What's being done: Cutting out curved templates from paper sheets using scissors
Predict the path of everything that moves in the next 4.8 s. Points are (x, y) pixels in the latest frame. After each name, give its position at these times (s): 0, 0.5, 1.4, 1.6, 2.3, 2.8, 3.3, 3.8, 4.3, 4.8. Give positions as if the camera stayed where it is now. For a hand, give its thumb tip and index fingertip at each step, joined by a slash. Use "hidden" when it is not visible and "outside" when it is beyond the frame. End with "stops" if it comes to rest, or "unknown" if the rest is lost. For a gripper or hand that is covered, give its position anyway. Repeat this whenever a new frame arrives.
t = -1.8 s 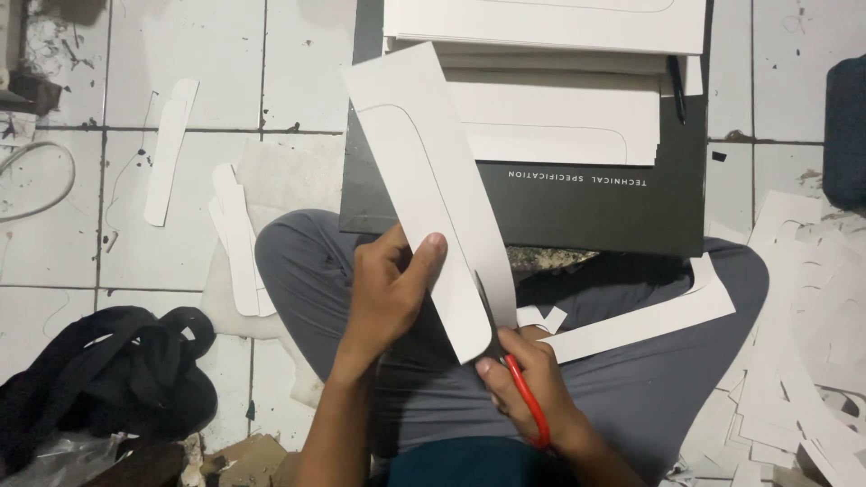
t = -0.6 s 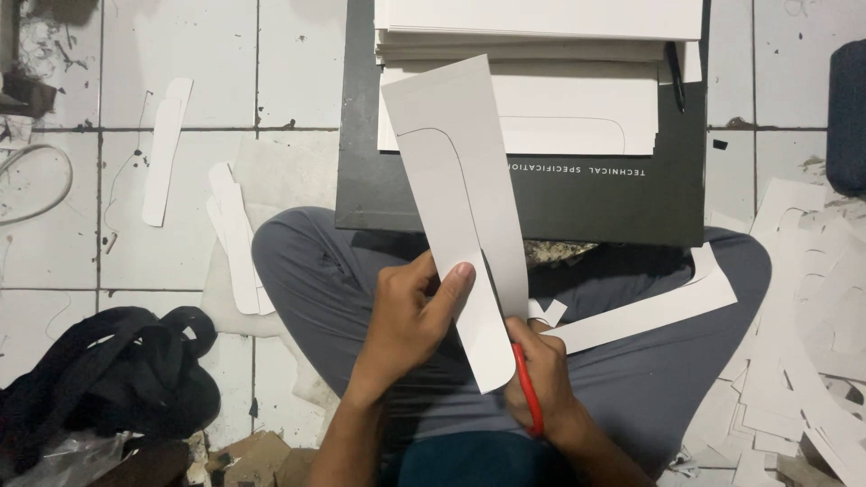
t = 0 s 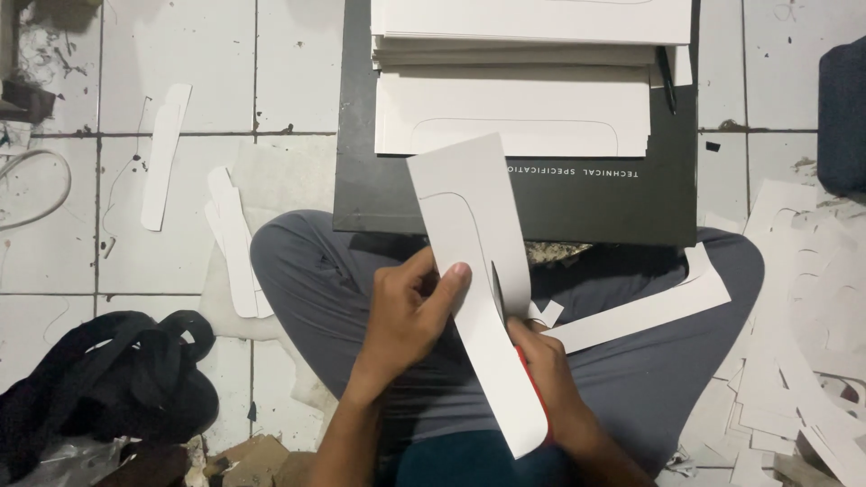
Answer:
scissors with red and yellow handles: (514, 338) (514, 337) (524, 328) (523, 328) (524, 330) (526, 327) (527, 324) (529, 330) (533, 341) (541, 344)
white paper sheet with curved template: (480, 291) (482, 292) (506, 335) (505, 335) (498, 348) (498, 348) (490, 348) (471, 354) (440, 364) (428, 358)
left hand: (463, 269)/(463, 281) (468, 270)/(467, 289) (484, 278)/(462, 308) (485, 278)/(465, 309) (488, 268)/(491, 279) (493, 276)/(498, 271) (497, 275)/(499, 277) (499, 279)/(492, 297) (495, 290)/(472, 305) (491, 269)/(493, 296)
right hand: (486, 354)/(489, 353) (485, 350)/(494, 353) (499, 337)/(502, 339) (497, 341)/(500, 338) (495, 337)/(494, 337) (513, 330)/(491, 317) (516, 330)/(502, 333) (517, 331)/(503, 342) (522, 342)/(508, 360) (532, 345)/(518, 362)

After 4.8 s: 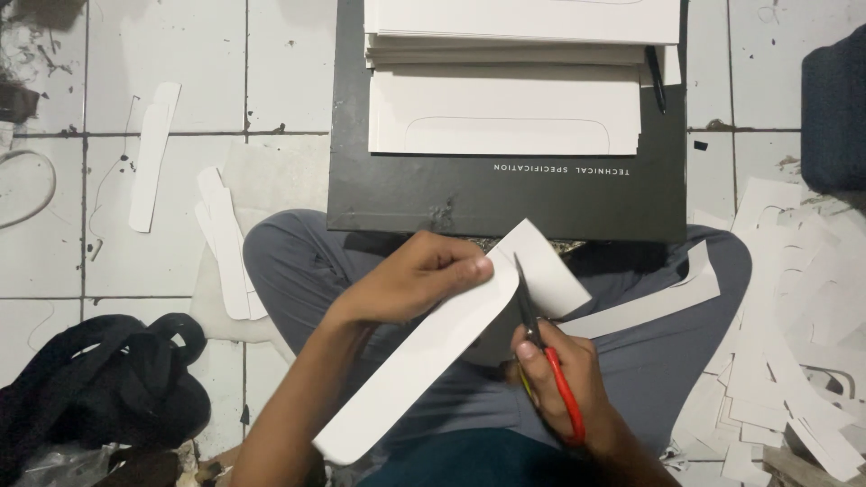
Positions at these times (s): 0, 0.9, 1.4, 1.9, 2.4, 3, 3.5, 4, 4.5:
scissors with red and yellow handles: (534, 341) (551, 348) (547, 315) (557, 315) (561, 319) (561, 322) (566, 322) (534, 316) (482, 316)
white paper sheet with curved template: (422, 357) (461, 375) (465, 330) (482, 312) (483, 314) (476, 301) (461, 290) (407, 232) (138, 271)
white paper offcut strip: hidden hidden hidden hidden hidden hidden hidden (487, 175) (459, 211)
left hand: (485, 267)/(487, 295) (537, 288)/(538, 291) (530, 273)/(521, 298) (542, 282)/(531, 297) (544, 288)/(520, 317) (536, 286)/(516, 307) (528, 280)/(520, 296) (465, 293)/(466, 279) (191, 292)/(215, 293)
right hand: (526, 342)/(512, 359) (549, 362)/(498, 364) (542, 326)/(522, 314) (546, 323)/(530, 335) (550, 320)/(526, 324) (552, 321)/(527, 324) (557, 325)/(532, 339) (508, 319)/(501, 310) (458, 326)/(449, 313)

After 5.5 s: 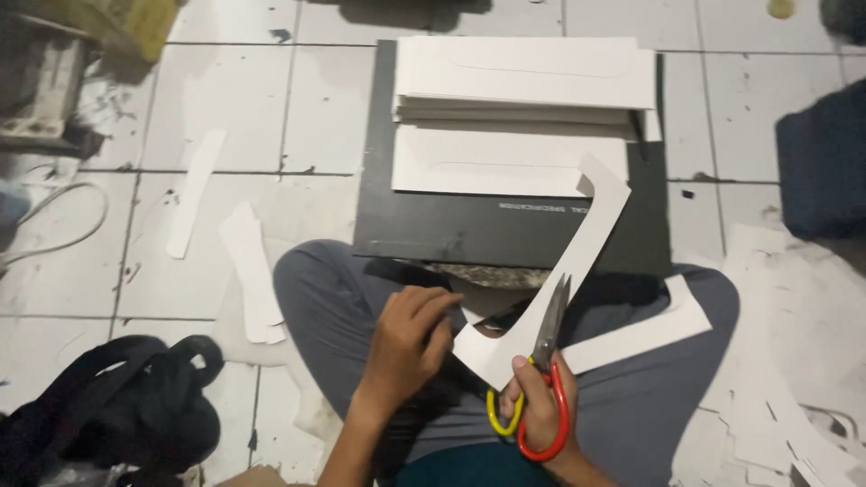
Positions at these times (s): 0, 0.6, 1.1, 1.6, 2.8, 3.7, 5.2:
scissors with red and yellow handles: (540, 363) (498, 381) (574, 343) (588, 314) (523, 330) (524, 338) (491, 357)
white paper offcut strip: (566, 277) (573, 305) stops
white paper sheet with curved template: (509, 162) (509, 162) (487, 162) (464, 260) (374, 287) (362, 284) (421, 184)
left hand: (445, 324)/(458, 297) (473, 202)/(474, 160) (463, 194)/(473, 176) (431, 284)/(433, 284) (481, 291)/(489, 303) (473, 295)/(481, 317) (454, 256)/(458, 286)
right hand: (519, 364)/(521, 367) (486, 396)/(461, 384) (557, 348)/(533, 329) (579, 305)/(571, 345) (510, 337)/(492, 330) (515, 341)/(493, 344) (481, 357)/(468, 354)

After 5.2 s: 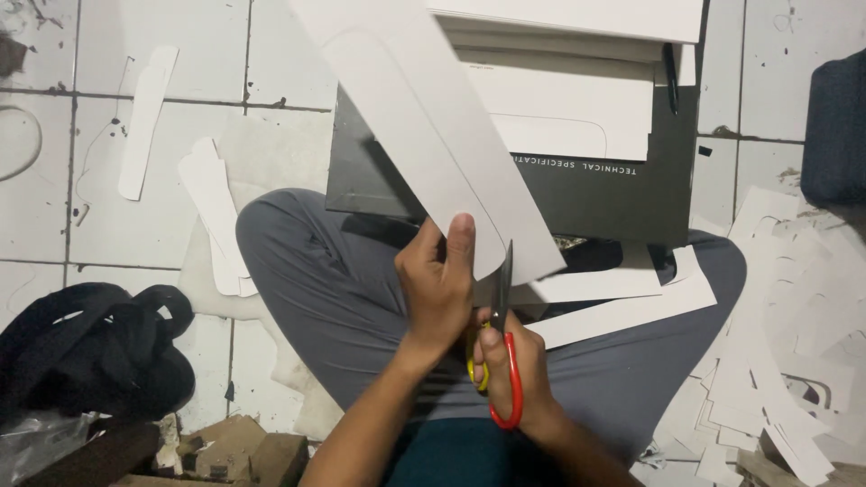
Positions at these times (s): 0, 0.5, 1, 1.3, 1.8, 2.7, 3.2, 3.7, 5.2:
scissors with red and yellow handles: (497, 329) (511, 314) (509, 312) (507, 313) (505, 313) (505, 316) (508, 315) (510, 316) (517, 326)
white paper sheet with curved template: (430, 135) (476, 128) (472, 131) (494, 132) (512, 132) (503, 139) (500, 145) (498, 150) (491, 193)
left hand: (465, 221)/(466, 254) (487, 229)/(479, 254) (482, 227)/(477, 248) (485, 229)/(475, 252) (487, 229)/(472, 252) (483, 233)/(480, 252) (484, 243)/(479, 268) (486, 246)/(485, 271) (476, 249)/(473, 265)
right hand: (486, 329)/(471, 323) (503, 316)/(478, 323) (501, 314)/(483, 327) (498, 315)/(476, 313) (496, 317)/(474, 320) (488, 317)/(479, 334) (497, 318)/(487, 332) (498, 314)/(487, 332) (505, 329)/(496, 338)

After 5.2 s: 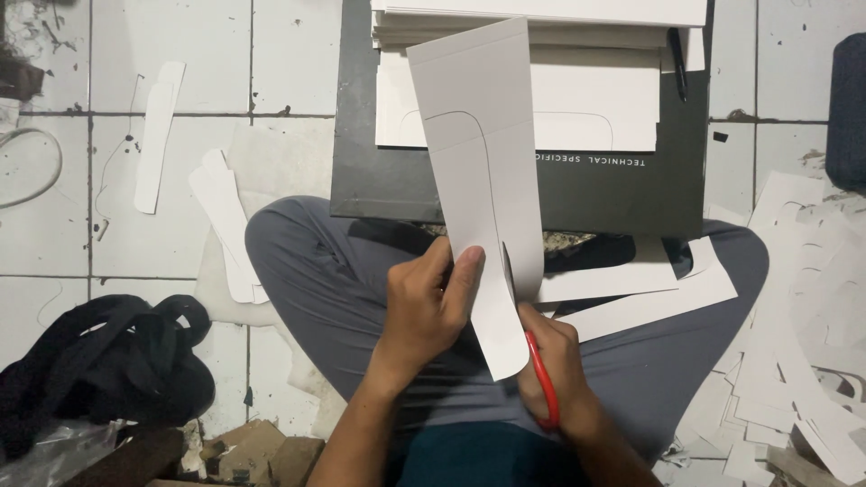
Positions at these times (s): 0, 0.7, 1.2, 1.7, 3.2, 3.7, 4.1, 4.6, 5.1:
scissors with red and yellow handles: (522, 327) (523, 327) (512, 334) (516, 332) (517, 326) (517, 328) (509, 341) (529, 324) (531, 320)
white paper sheet with curved template: (487, 196) (477, 200) (463, 223) (477, 232) (491, 283) (490, 284) (476, 305) (506, 330) (505, 330)
left hand: (474, 253)/(472, 269) (474, 250)/(473, 266) (452, 235)/(451, 260) (467, 248)/(459, 273) (475, 255)/(471, 283) (475, 258)/(478, 276) (453, 237)/(452, 265) (490, 263)/(483, 290) (495, 262)/(482, 294)
right hand: (510, 331)/(501, 340) (502, 328)/(497, 336) (493, 341)/(482, 339) (485, 344)/(483, 333) (489, 336)/(486, 328) (485, 339)/(489, 338) (478, 356)/(473, 342) (497, 325)/(494, 325) (505, 325)/(500, 321)

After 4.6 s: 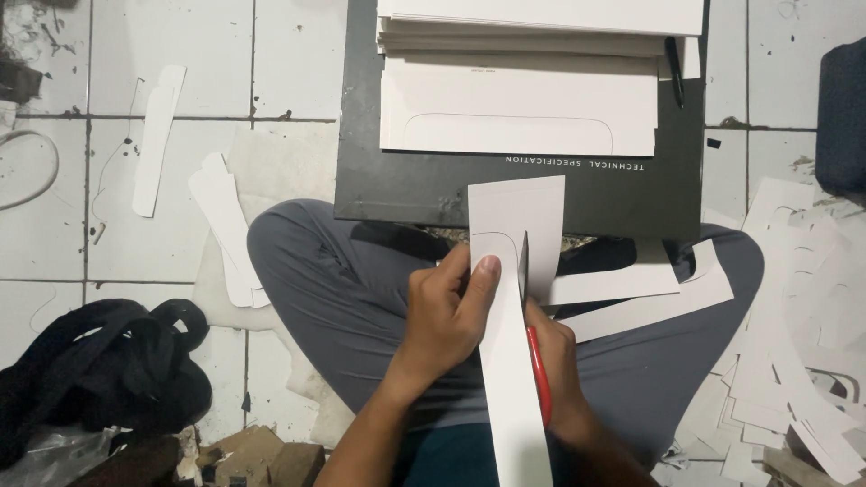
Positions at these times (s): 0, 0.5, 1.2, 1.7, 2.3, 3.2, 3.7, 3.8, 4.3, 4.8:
scissors with red and yellow handles: (529, 325) (532, 320) (538, 316) (536, 318) (537, 315) (556, 306) (534, 327) (553, 315) (560, 299) (568, 306)
white paper sheet with curved template: (509, 327) (508, 328) (515, 333) (508, 333) (504, 331) (527, 307) (559, 308) (563, 309) (512, 270) (500, 300)
left hand: (493, 262)/(486, 289) (498, 261)/(485, 292) (505, 266)/(497, 295) (506, 268)/(501, 288) (509, 262)/(502, 291) (524, 272)/(535, 247) (601, 397)/(575, 234) (619, 385)/(579, 233) (525, 271)/(541, 266) (550, 293)/(560, 286)
right hand: (498, 326)/(495, 326) (506, 325)/(501, 321) (507, 324)/(503, 312) (522, 324)/(503, 294) (525, 317)/(510, 320) (532, 328)/(510, 333) (536, 343)/(521, 346) (541, 342)/(523, 346) (562, 302)/(526, 297) (565, 315)/(536, 321)

